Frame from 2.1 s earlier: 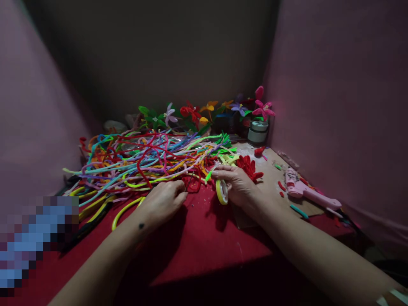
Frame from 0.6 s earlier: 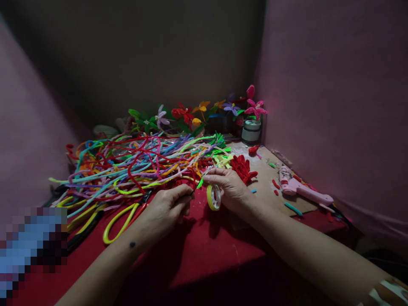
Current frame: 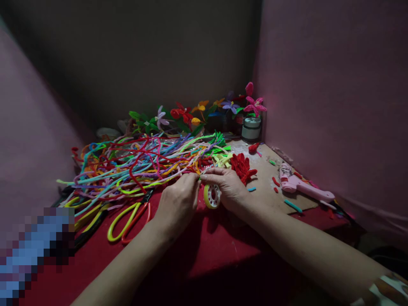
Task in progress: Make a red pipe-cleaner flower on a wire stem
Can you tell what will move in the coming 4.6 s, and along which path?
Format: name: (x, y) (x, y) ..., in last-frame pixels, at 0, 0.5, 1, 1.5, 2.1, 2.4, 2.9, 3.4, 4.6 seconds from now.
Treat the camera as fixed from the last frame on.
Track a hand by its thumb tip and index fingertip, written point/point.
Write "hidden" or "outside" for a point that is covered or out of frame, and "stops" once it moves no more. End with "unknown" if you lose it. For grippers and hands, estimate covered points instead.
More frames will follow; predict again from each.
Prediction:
yellowish tape roll: (212, 196) (211, 198) (210, 197) (209, 198) (207, 197) (206, 201) (200, 204) (199, 195) (201, 194)
wire stem with green and pale pink tip: (199, 178) (198, 180) (198, 180) (197, 181) (197, 183) (194, 186) (189, 186) (190, 182) (191, 182)
left hand: (198, 184)/(201, 186) (197, 185)/(199, 188) (198, 184)/(199, 191) (197, 183)/(193, 195) (198, 184)/(200, 192) (197, 188)/(194, 194) (191, 188)/(190, 196) (190, 182)/(189, 188) (193, 187)/(194, 190)
right hand: (201, 177)/(203, 175) (199, 181)/(199, 177) (197, 179)/(199, 180) (199, 180)/(200, 178) (199, 181)/(200, 178) (195, 184)/(199, 180) (188, 193)/(195, 183) (192, 182)/(193, 178) (192, 181)/(194, 179)

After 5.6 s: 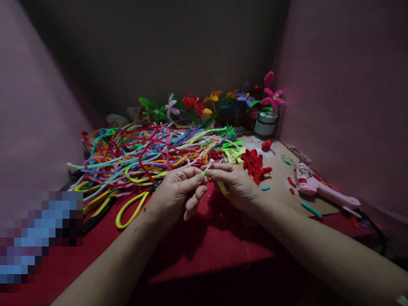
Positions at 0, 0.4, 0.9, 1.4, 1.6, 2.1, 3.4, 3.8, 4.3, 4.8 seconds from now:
yellowish tape roll: (222, 188) (224, 185) (223, 188) (224, 188) (224, 184) (210, 171) (212, 177) stops
wire stem with green and pale pink tip: (205, 173) (207, 171) (203, 172) (207, 177) (208, 174) (195, 155) (198, 164) stops
left hand: (206, 176)/(204, 184) (210, 175)/(209, 182) (206, 175)/(204, 184) (207, 177)/(207, 185) (208, 174)/(207, 182) (198, 156)/(196, 163) (199, 165)/(197, 172) (202, 168)/(201, 177) (196, 164)/(194, 171) (201, 167)/(200, 178)
right hand: (207, 174)/(205, 172) (211, 170)/(211, 167) (207, 175)/(207, 168) (211, 174)/(207, 171) (210, 170)/(214, 168) (198, 155)/(198, 152) (200, 164)/(202, 160) (201, 163)/(203, 160) (198, 166)/(199, 162) (201, 164)/(204, 161)

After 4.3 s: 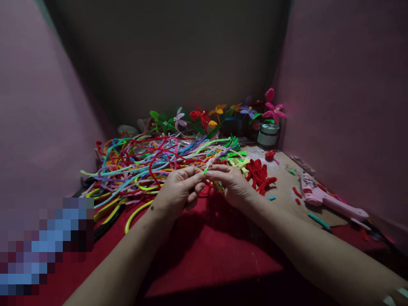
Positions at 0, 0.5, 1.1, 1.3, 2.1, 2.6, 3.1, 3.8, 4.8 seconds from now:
left hand: (206, 173)/(203, 180) (210, 176)/(209, 187) (205, 176)/(202, 188) (207, 176)/(204, 184) (204, 177)/(200, 184) (206, 179)/(208, 184) (206, 174)/(203, 182) (206, 179)/(204, 188) (205, 173)/(203, 180)

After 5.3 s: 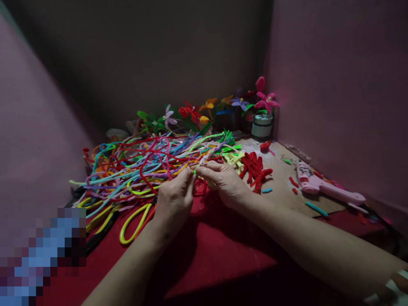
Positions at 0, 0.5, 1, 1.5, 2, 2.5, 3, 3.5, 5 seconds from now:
yellowish tape roll: (211, 184) (209, 185) (211, 184) (213, 184) (209, 185) (211, 186) (212, 184) (212, 188) (224, 200)
wire stem with green and pale pink tip: (194, 173) (194, 172) (195, 172) (195, 173) (194, 174) (194, 171) (195, 171) (194, 171) (199, 201)
scissors with red and yellow handles: (140, 220) (140, 220) (140, 220) (140, 220) (140, 220) (140, 220) (140, 220) (140, 220) (137, 237)
left hand: (199, 179)/(197, 185) (195, 176)/(197, 182) (197, 175)/(197, 182) (200, 180)/(198, 186) (193, 181)/(194, 187) (200, 177)/(200, 181) (200, 177)/(200, 184) (195, 175)/(195, 179) (137, 247)/(137, 235)
right hand: (198, 170)/(195, 174) (197, 172)/(192, 170) (198, 170)/(195, 171) (199, 169)/(196, 173) (197, 175)/(187, 169) (198, 172)/(194, 179) (198, 171)/(198, 176) (196, 174)/(195, 183) (207, 189)/(208, 200)

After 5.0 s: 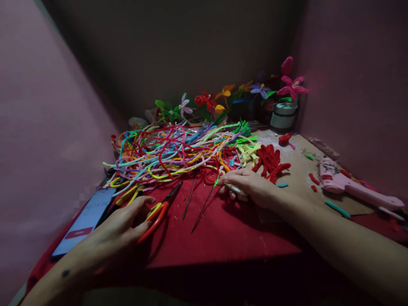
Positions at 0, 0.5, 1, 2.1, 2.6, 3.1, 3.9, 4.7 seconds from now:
scissors with red and yellow handles: (159, 212) (183, 219) (183, 217) (174, 216) hidden hidden (148, 210) (148, 210)
left hand: (160, 221)/(158, 211) (206, 230)/(210, 237) (199, 233)/(207, 239) (206, 219)/(199, 228) unknown
right hand: (220, 178)/(221, 188) (221, 179)/(220, 190) (223, 178)/(218, 187) (224, 179)/(221, 190) (227, 176)/(219, 185) (232, 174)/(217, 177) (226, 210)/(227, 158) (228, 223)/(235, 157)

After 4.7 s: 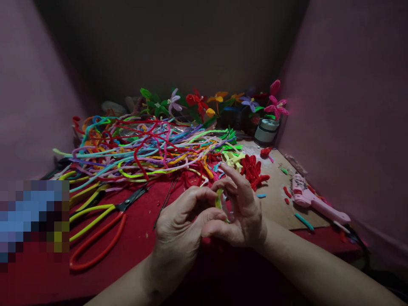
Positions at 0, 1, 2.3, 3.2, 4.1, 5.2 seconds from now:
yellowish tape roll: (223, 204) (222, 205) (223, 209) (214, 204) (223, 212) (279, 219)
left hand: (219, 210)/(218, 203) (223, 212)/(219, 211) (216, 207)/(214, 200) (198, 197)/(198, 204) (205, 202)/(198, 203) (196, 195)/(192, 201)
right hand: (207, 239)/(224, 165) (207, 237)/(225, 166) (210, 237)/(222, 167) (193, 222)/(199, 191) (215, 218)/(210, 199) (274, 207)/(271, 200)

